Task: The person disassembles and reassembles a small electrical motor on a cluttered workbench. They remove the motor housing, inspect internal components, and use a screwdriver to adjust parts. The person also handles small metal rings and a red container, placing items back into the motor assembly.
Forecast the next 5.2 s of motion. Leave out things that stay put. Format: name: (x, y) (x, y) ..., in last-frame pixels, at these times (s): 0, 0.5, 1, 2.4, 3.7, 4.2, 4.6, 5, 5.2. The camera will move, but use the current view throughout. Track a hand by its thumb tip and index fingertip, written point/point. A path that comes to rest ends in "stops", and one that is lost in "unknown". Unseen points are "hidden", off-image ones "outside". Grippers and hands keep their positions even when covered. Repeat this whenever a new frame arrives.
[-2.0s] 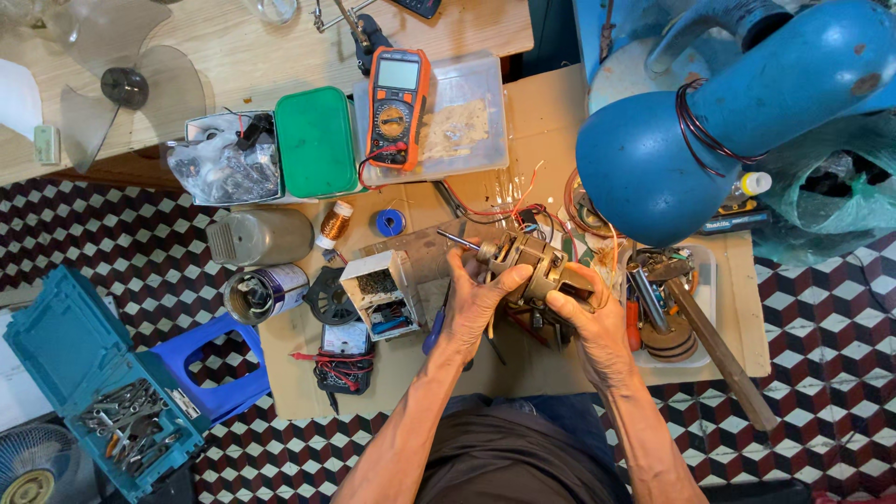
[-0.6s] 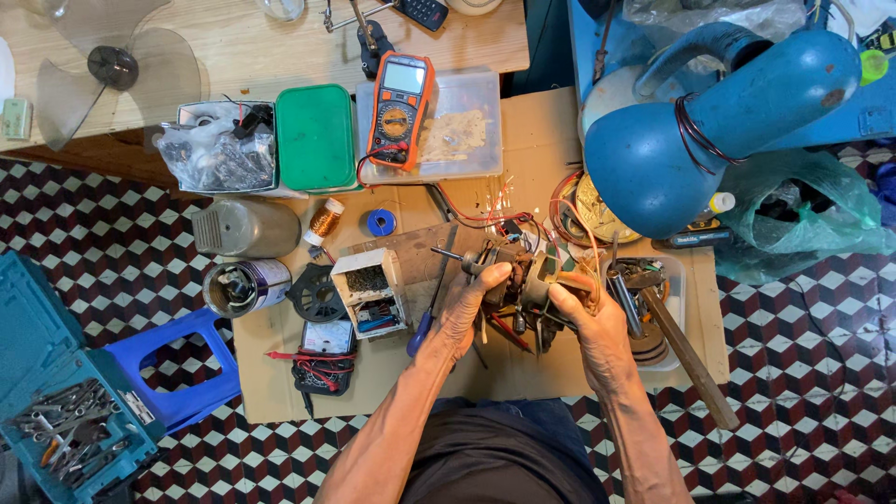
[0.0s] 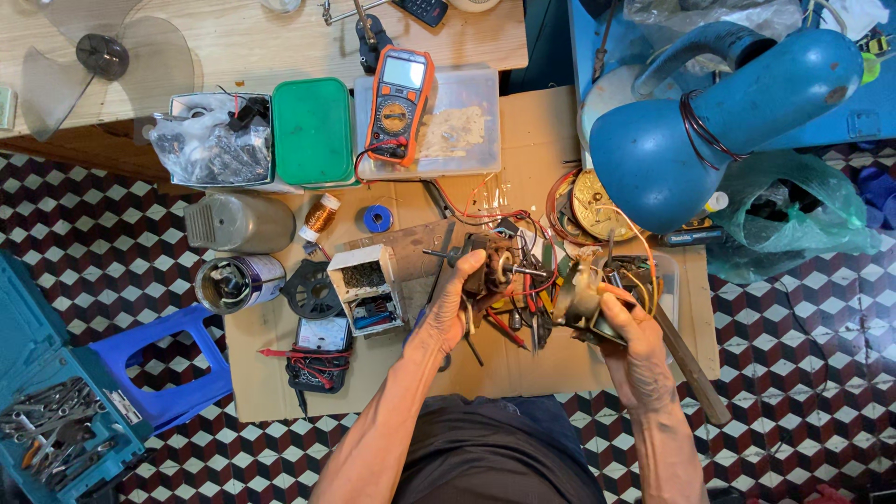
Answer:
motor stator with rotor and shaft: (490, 266) (453, 291) (463, 313) (651, 222) (615, 228) (616, 230) (623, 232) (627, 227) (624, 223)
metal motor end housing: (585, 297) (521, 293) (537, 282) stops
left hand: (477, 253)/(494, 256) (421, 274)/(466, 269) (427, 295)/(485, 289) (629, 188)/(662, 187) (569, 220)/(600, 216) (585, 208)/(612, 207) (600, 202)/(618, 204) (613, 195)/(626, 205) (621, 195)/(626, 202)
right hand: (613, 302)/(595, 286) (524, 298)/(530, 289) (536, 309)/(563, 293) (709, 212)/(710, 210) (653, 223)/(658, 205) (648, 231)/(642, 219) (661, 221)/(658, 221) (672, 210)/(670, 199) (676, 208)/(663, 199)

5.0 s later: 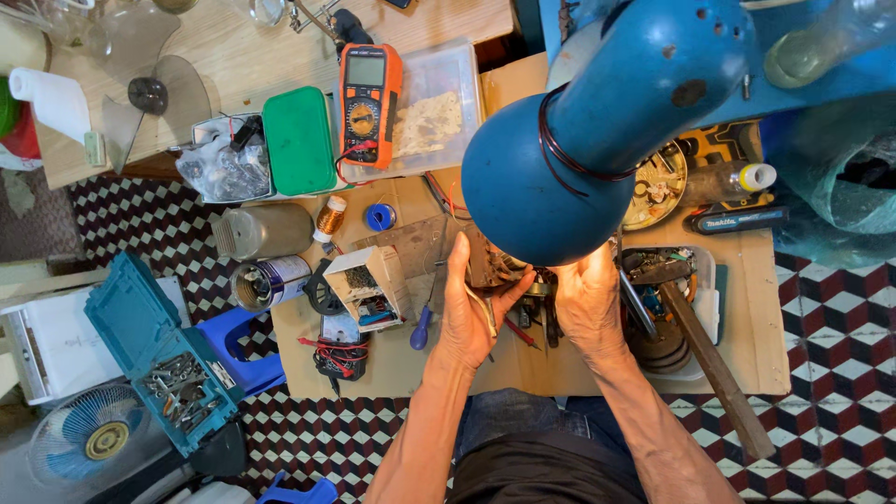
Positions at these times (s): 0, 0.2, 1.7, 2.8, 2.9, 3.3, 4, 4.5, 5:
motor stator with rotor and shaft: (497, 266) (499, 259) (468, 257) (458, 258) (455, 259) (438, 260) stops
left hand: (457, 236)/(506, 235) (463, 236)/(505, 232) (430, 239)/(478, 233) (422, 240)/(476, 239) (418, 242)/(470, 240) (404, 251)/(454, 241) (401, 249)/(451, 234) (400, 252)/(450, 238) (396, 252)/(446, 240)
right hand: (560, 241)/(566, 224) (572, 235)/(568, 221) (504, 248)/(508, 246) (479, 265)/(481, 255) (475, 272)/(478, 253) (438, 283)/(445, 260) (487, 277)/(493, 252) (480, 280)/(486, 245) (470, 283)/(474, 251)

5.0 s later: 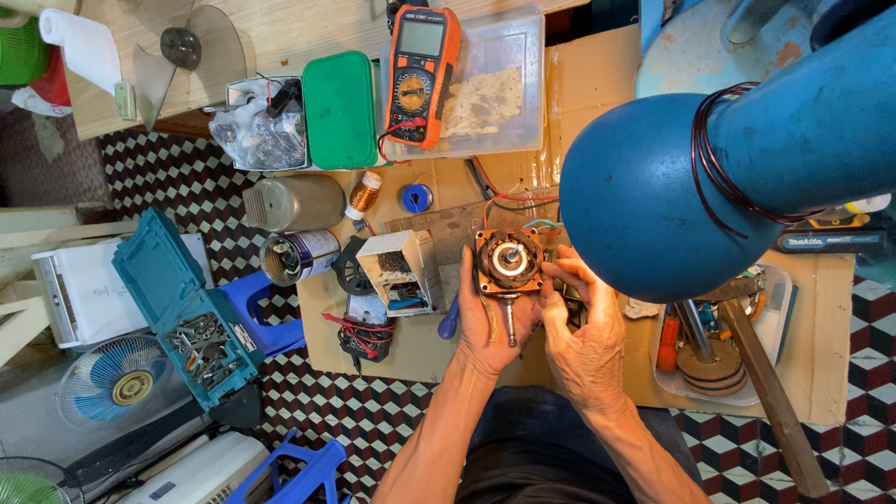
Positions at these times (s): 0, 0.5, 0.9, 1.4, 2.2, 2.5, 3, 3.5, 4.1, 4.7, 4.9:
motor stator with rotor and shaft: (507, 260) (503, 272) (518, 271) (541, 259) (547, 264) (539, 264) (524, 277) (532, 287) (531, 289) (520, 289) (519, 288)
left hand: (464, 249)/(523, 240) (460, 252)/(519, 250) (476, 252)/(521, 242) (508, 243)/(546, 232) (524, 255)/(544, 242) (513, 251)/(551, 247) (482, 251)/(534, 247) (499, 252)/(545, 246) (497, 255)/(555, 257) (491, 256)/(540, 254) (489, 255)/(539, 253)
right hand: (555, 296)/(565, 260) (528, 284)/(534, 262) (551, 271)/(552, 264) (616, 265)/(610, 258) (617, 262)/(617, 249) (607, 260)/(609, 250) (564, 269)/(567, 263) (566, 287)/(567, 281) (567, 293)/(558, 270) (555, 289)/(550, 270) (558, 294)/(550, 271)

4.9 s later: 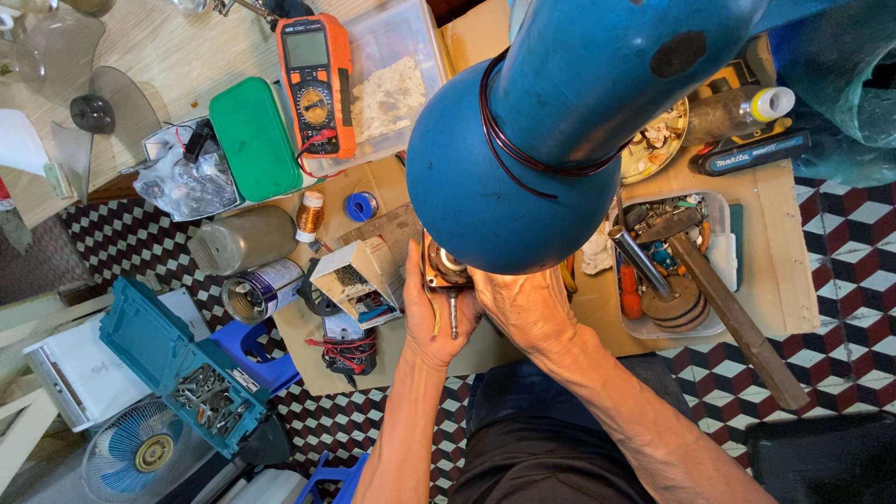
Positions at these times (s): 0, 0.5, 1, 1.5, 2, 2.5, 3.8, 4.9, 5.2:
motor stator with rotor and shaft: (445, 266) (435, 269) (448, 266) (480, 264) (492, 271) (491, 279) (463, 242) (485, 221) (485, 225)
metal motor end housing: (530, 245) (530, 245) (530, 245) (530, 245) (530, 245) (530, 245) (530, 245) (528, 228) (545, 226)
left hand: (412, 240)/(460, 227) (403, 253)/(444, 251) (407, 254)/(456, 241) (416, 273)/(458, 258) (413, 307)/(455, 290) (422, 326)/(464, 307) (322, 338)/(376, 323) (392, 285)/(399, 273) (405, 295)/(396, 281)
right hand: (480, 263)/(467, 242) (456, 270)/(454, 256) (481, 267)/(466, 248) (484, 295)/(503, 294) (480, 329)/(500, 315) (491, 335)/(516, 329) (484, 393)/(506, 363) (453, 330)/(475, 300) (434, 338)/(452, 311)

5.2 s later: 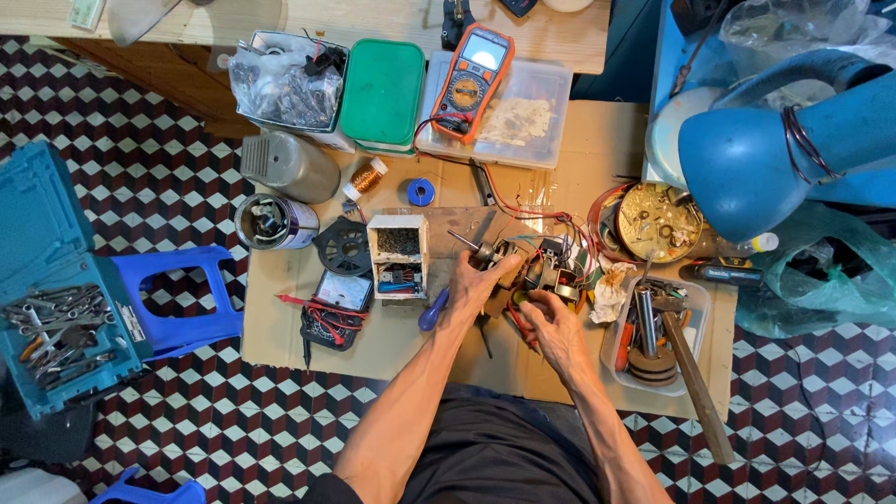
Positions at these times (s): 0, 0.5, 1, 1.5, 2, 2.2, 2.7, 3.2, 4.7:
stained white rag: (610, 293) (610, 293) (610, 293) (617, 284) (600, 330) (602, 302) (656, 284) (714, 266) (577, 229)
left hand: (519, 256)/(488, 251) (499, 253)/(491, 248) (421, 308)/(450, 292) (473, 301)/(526, 295) (614, 352)/(631, 333) (636, 314)/(651, 295) (768, 279)/(796, 291) (823, 259)/(857, 255) (639, 172)/(654, 199)
right hand: (521, 302)/(526, 292) (573, 296)/(528, 292) (599, 362)/(602, 351) (610, 299)/(613, 299) (607, 379)/(603, 369) (651, 380)/(646, 360) (808, 296)/(809, 261) (860, 263)/(882, 225) outside

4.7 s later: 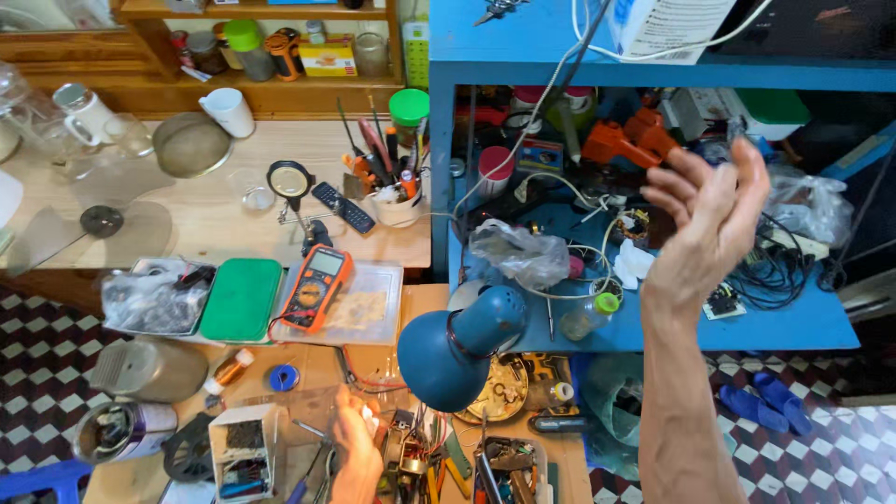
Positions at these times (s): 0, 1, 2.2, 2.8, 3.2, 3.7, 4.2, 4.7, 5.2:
stained white rag: (368, 414) (367, 396) hidden hidden hidden hidden outside outside hidden
white plastic jar with red label: (493, 176) (501, 171) outside outside outside outside outside outside outside
round red jar lid: (496, 162) (496, 156) outside outside outside outside outside stops
left hand: (341, 373)/(361, 393) (372, 351)/(382, 355) outside outside outside outside outside outside outside
right hand: (732, 173)/(734, 144) (471, 174)/(491, 138) outside outside outside outside outside outside outside

